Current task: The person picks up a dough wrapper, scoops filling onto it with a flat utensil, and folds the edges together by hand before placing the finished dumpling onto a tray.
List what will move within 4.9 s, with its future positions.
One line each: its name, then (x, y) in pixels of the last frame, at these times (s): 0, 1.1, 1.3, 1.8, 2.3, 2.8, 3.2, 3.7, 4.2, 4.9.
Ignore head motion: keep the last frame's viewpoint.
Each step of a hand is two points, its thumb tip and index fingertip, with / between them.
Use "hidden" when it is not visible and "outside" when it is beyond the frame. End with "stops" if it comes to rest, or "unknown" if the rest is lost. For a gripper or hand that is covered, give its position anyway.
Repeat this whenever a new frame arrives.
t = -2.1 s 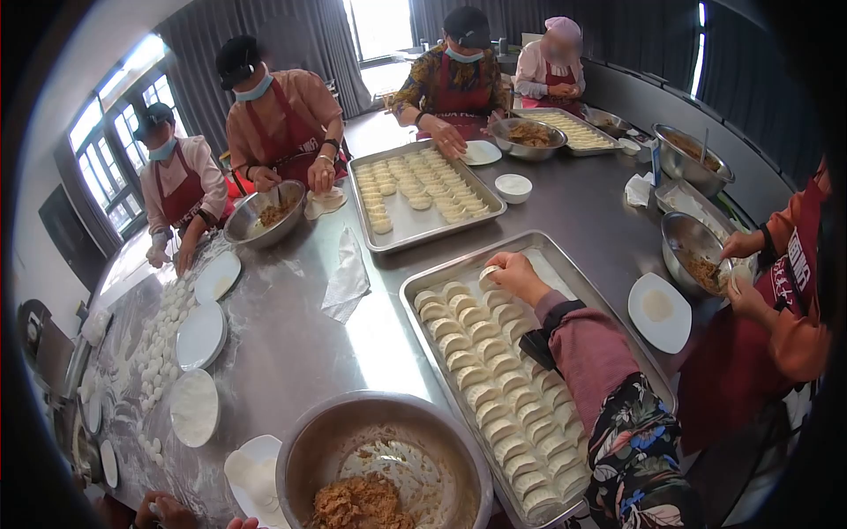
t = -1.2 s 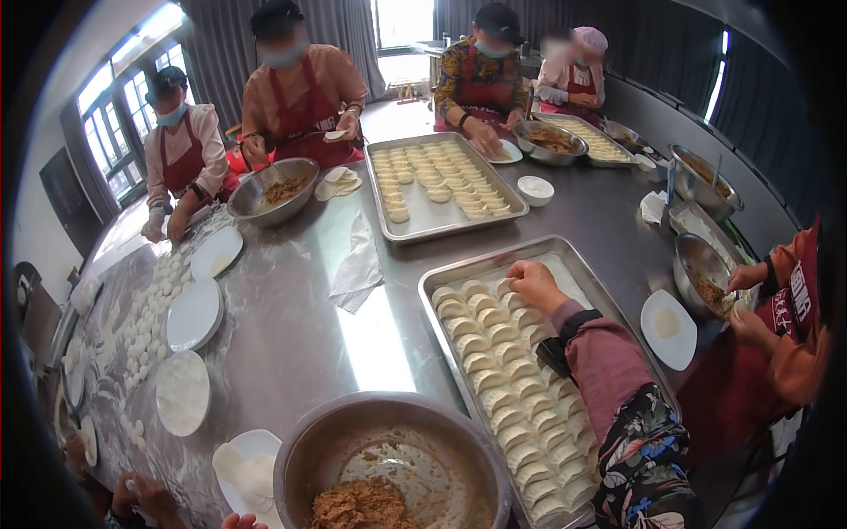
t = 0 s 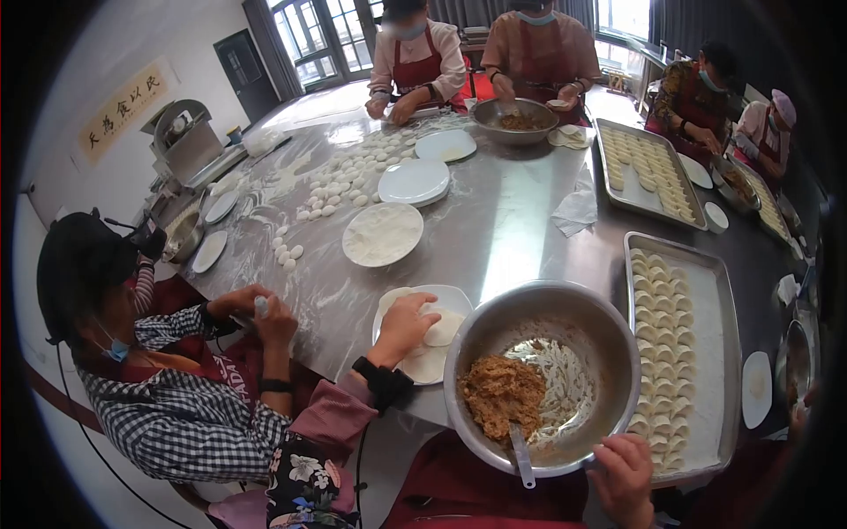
dough wrapper made into a dumpling: (397, 304) (405, 299) (382, 303) (378, 314) (418, 357) (397, 367) (364, 366) (395, 386) (400, 395) (489, 424)
flat metal spatula: (521, 455) (517, 444) (521, 439) (542, 454) (547, 459) (544, 449) (548, 437) (531, 375) (538, 412) (513, 432)
left hand: (437, 319)/(432, 300) (397, 292)/(396, 288) (367, 300)/(371, 293) (322, 326)/(375, 305) (378, 348)/(408, 336) (381, 371)/(385, 350) (351, 369)/(356, 352) (370, 384)/(388, 372) (364, 390)/(394, 379) (430, 410)/(489, 393)
right hand: (592, 472)/(599, 446) (513, 486)/(513, 465) (519, 473)/(520, 463) (545, 467)/(546, 458) (546, 469)/(547, 457) (542, 466)/(543, 454) (560, 451)/(560, 442) (560, 397)/(553, 384) (560, 424)/(554, 413) (541, 494)/(534, 486)

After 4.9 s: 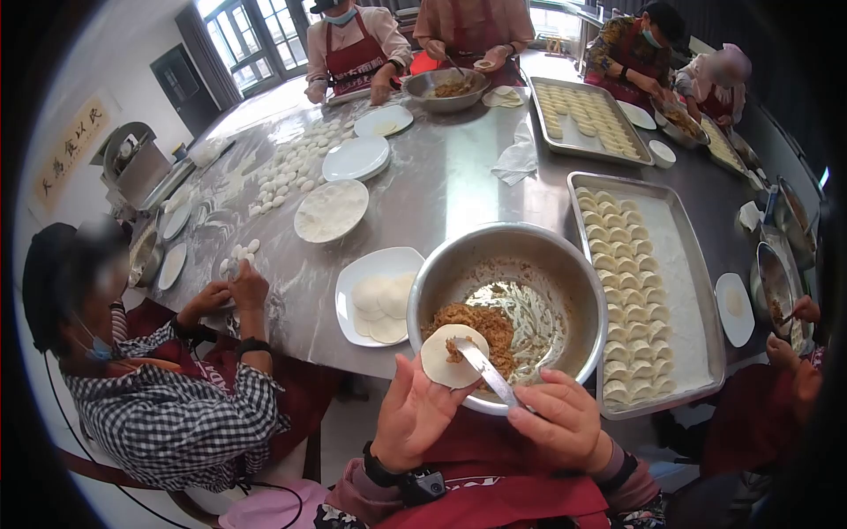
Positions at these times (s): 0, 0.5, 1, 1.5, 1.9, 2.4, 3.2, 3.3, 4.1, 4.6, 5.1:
dough wrapper made into a dumpling: (454, 356) (449, 361) (434, 356) (371, 350) (378, 355) (397, 362) (397, 362) (398, 363) (401, 368) (398, 366) (438, 362)
flat metal spatula: (487, 372) (474, 383) (499, 360) (529, 347) (516, 366) (511, 363) (509, 355) (509, 353) (515, 352) (500, 346) (463, 388)
left hand: (394, 352)/(452, 332) (395, 357)/(445, 339) (379, 361)/(426, 334) (323, 357)/(364, 337) (333, 361)/(370, 341) (347, 364)/(386, 344) (355, 362)/(388, 344) unknown
right hand: (526, 422)/(515, 413) (513, 428)/(504, 415) (556, 362)/(541, 352) (543, 363)/(539, 351) (526, 383)/(522, 371) (554, 368)/(545, 361) (538, 351)/(530, 346) (540, 347)/(530, 343) (539, 338)/(531, 337) (553, 337)/(537, 334) (505, 445)/(488, 431)

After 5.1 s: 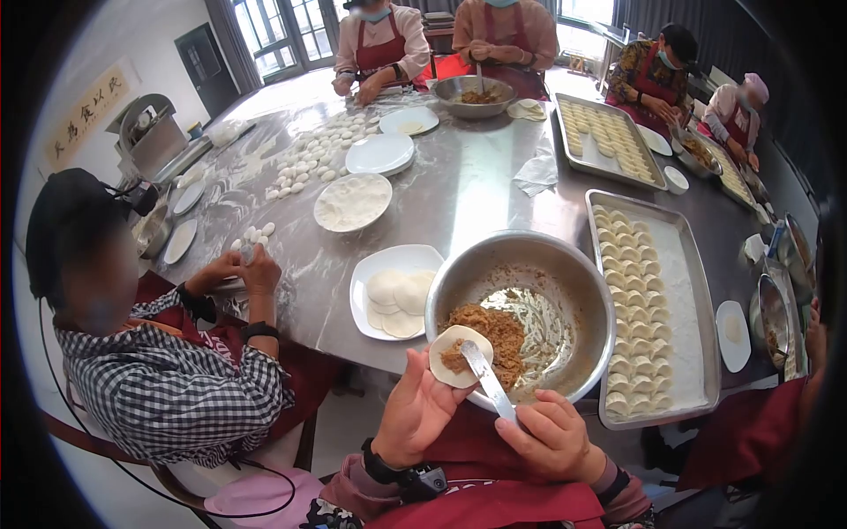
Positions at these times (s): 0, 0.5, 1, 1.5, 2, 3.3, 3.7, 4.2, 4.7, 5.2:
dough wrapper made into a dumpling: (459, 356) (452, 375) (465, 390) (468, 390) (401, 350) (493, 394) (483, 380) (489, 381) (486, 387) (479, 394)
flat metal spatula: (488, 380) (525, 374) (521, 375) (534, 366) (577, 342) (531, 417) (531, 417) (531, 417) (531, 417) hidden
left hand: (407, 348)/(457, 332) (394, 354)/(450, 347) (425, 365)/(473, 366) (432, 367)/(476, 365) (347, 341)/(395, 326) (504, 412)/(509, 375) (483, 397)/(489, 355) (490, 399)/(493, 357) (488, 402)/(491, 367) (485, 400)/(491, 374)
right hand: (517, 442)/(504, 426) (595, 354)/(577, 355) (582, 355)/(567, 354) (592, 347)/(577, 346) (638, 338)/(621, 336) (511, 391)/(518, 383) (529, 381)/(536, 368) (509, 392)/(519, 380) (504, 393)/(516, 382) (508, 393)/(511, 381)

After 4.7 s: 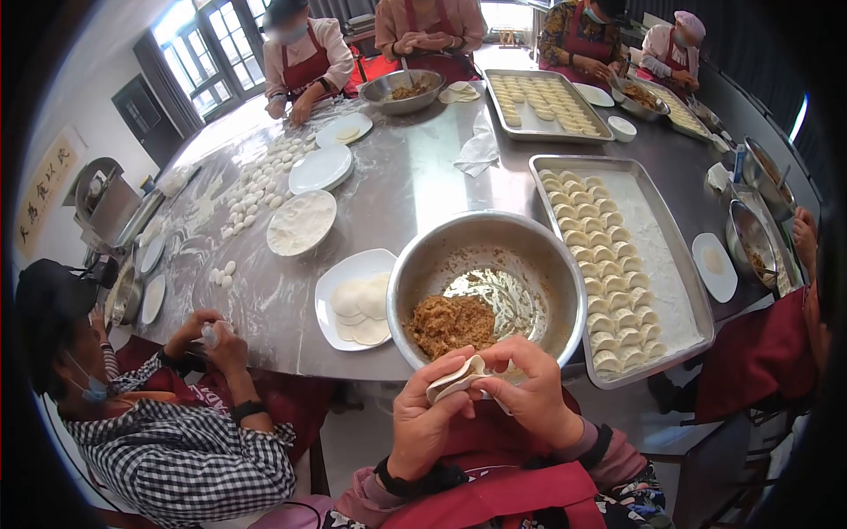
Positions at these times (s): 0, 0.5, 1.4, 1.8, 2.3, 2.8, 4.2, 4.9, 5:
left hand: (462, 393)/(457, 357) (459, 391)/(460, 364) (455, 389)/(455, 357) (459, 391)/(455, 356) (469, 398)/(468, 363) (457, 385)/(456, 351) (452, 384)/(450, 355) (463, 393)/(447, 349) (460, 394)/(441, 349)
right hand: (476, 381)/(485, 368) (480, 379)/(479, 368) (473, 387)/(480, 378) (472, 386)/(478, 377) (476, 379)/(481, 370) (468, 382)/(472, 372) (464, 383)/(466, 374) (458, 380)/(457, 370) (461, 379)/(458, 370)

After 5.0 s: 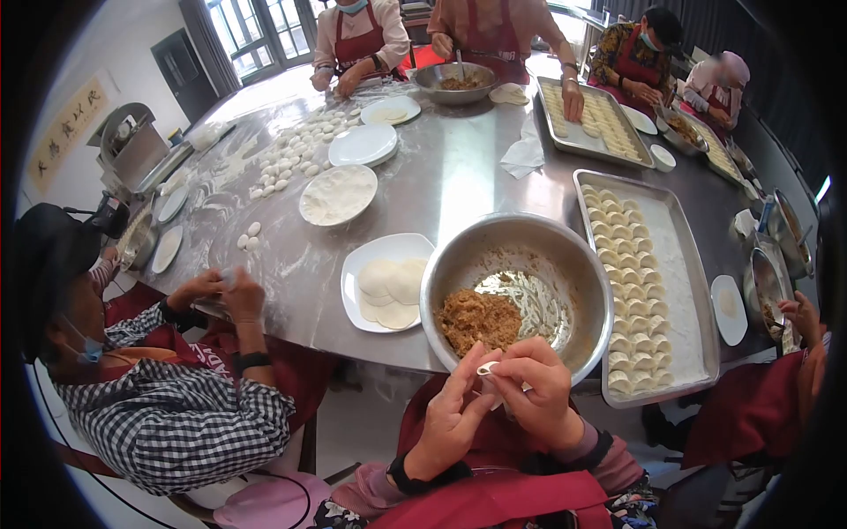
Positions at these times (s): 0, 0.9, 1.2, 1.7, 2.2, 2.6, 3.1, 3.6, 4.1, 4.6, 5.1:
dough wrapper made into a dumpling: (490, 374) (511, 397) (513, 400) (506, 388) (515, 381) (519, 380) (510, 378) (507, 383) (495, 392) hidden hidden
left hand: (489, 392)/(477, 344) (501, 399)/(502, 366) (505, 399)/(505, 370) (504, 414)/(494, 371) (482, 391)/(510, 358) (464, 371)/(511, 351) (466, 365)/(514, 351) (460, 364)/(512, 351) (469, 358)/(521, 352) (465, 358)/(521, 361) (470, 361)/(515, 354)
right hand: (493, 376)/(494, 367) (500, 392)/(495, 381) (504, 396)/(497, 384) (512, 387)/(508, 373) (519, 384)/(522, 350) (518, 389)/(527, 344) (521, 375)/(520, 345) (505, 378)/(499, 354) (502, 385)/(490, 378) (494, 398)/(488, 392) (489, 404)/(483, 398)

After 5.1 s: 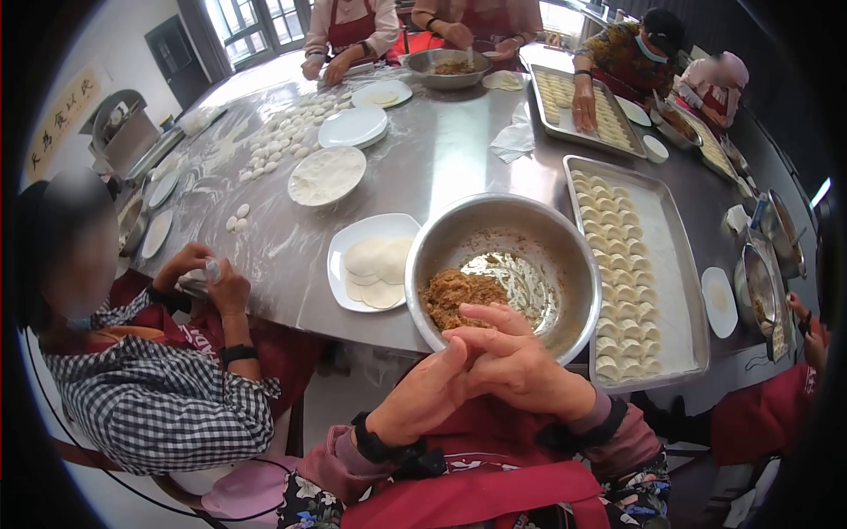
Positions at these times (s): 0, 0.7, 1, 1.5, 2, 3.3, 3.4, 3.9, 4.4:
dough wrapper made into a dumpling: hidden (515, 360) (536, 357) (653, 298) (686, 258) (620, 182) stops
left hand: (453, 337)/(501, 333) (466, 329)/(524, 327) (474, 328)/(532, 323) (495, 307)/(524, 285) (383, 283)/(408, 273) (366, 267)/(372, 260) (365, 270)/(371, 262) (355, 274)/(366, 266) (318, 282)/(314, 272)
right hand: (473, 383)/(467, 378) (522, 357)/(514, 328) (530, 358)/(535, 322) (646, 305)/(649, 281) (686, 256)/(684, 257) (625, 186)/(627, 184) (624, 184)/(627, 187) (635, 185)/(636, 188) (594, 366)/(601, 327)

